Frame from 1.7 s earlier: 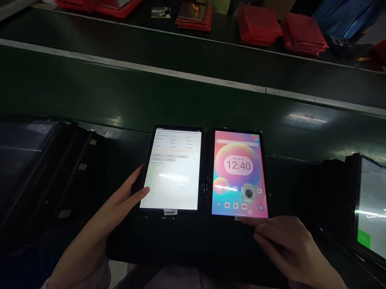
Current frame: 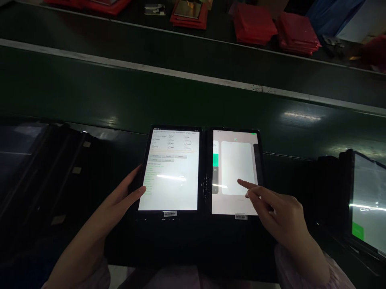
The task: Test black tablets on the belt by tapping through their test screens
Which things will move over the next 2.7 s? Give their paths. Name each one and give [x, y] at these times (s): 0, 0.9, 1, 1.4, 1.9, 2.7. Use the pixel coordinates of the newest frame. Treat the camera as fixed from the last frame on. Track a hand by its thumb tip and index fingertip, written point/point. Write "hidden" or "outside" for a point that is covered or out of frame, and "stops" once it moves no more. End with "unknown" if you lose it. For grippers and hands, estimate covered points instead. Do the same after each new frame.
left hand: [149, 179]/[142, 165] [147, 180]/[141, 166] [147, 181]/[140, 166] [148, 181]/[142, 166] [147, 181]/[140, 166] [150, 180]/[134, 163]
right hand: [250, 189]/[238, 194] [254, 191]/[242, 197] [255, 191]/[245, 199] [254, 190]/[247, 200] [254, 188]/[243, 196] [255, 206]/[245, 216]

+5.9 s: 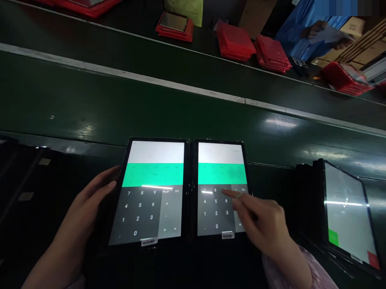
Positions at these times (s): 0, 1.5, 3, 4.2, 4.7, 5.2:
left hand: [120, 179]/[120, 168] [122, 158]/[130, 153] [124, 181]/[130, 155] [134, 151]/[133, 136] [128, 152]/[130, 137] [123, 153]/[129, 137]
right hand: [237, 194]/[224, 199] [179, 184]/[173, 175] [161, 182]/[159, 177] [228, 168]/[227, 185] [222, 174]/[218, 188] [216, 179]/[212, 187]

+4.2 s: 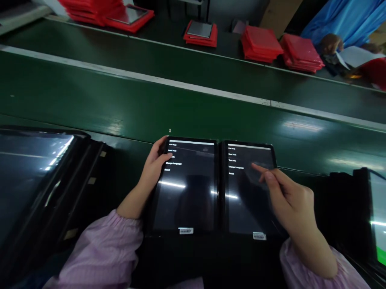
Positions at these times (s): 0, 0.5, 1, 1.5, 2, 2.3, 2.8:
left hand: [172, 150]/[168, 136] [167, 150]/[167, 138] [163, 151]/[166, 137] [166, 151]/[166, 136] [172, 147]/[171, 135] [168, 146]/[171, 135] [168, 147]/[171, 136]
right hand: [265, 171]/[260, 188] [258, 177]/[251, 189] [252, 181]/[243, 189] [260, 162]/[258, 176] [269, 160]/[267, 177] [267, 169]/[263, 184] [264, 160]/[260, 174]

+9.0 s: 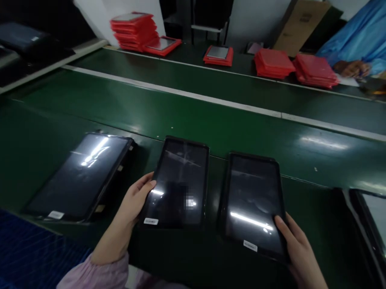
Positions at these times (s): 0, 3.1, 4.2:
black tablet with barcode sticker: [178, 182] [207, 181] [209, 178]
black tablet with barcode sticker: [253, 205] [262, 203] [262, 203]
left hand: [161, 178]/[159, 173] [194, 175]/[186, 155] [209, 172]/[187, 147]
right hand: [272, 209]/[264, 207] [315, 191]/[302, 192] [289, 206]/[278, 203]

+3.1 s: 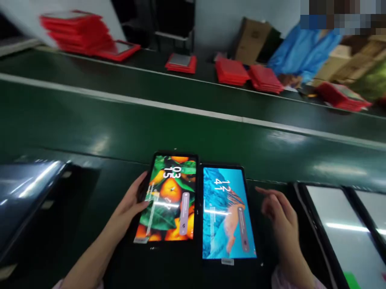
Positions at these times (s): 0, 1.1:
left hand: [148, 197]/[143, 172] [167, 190]/[144, 163]
right hand: [265, 191]/[258, 193] [240, 215]/[235, 211]

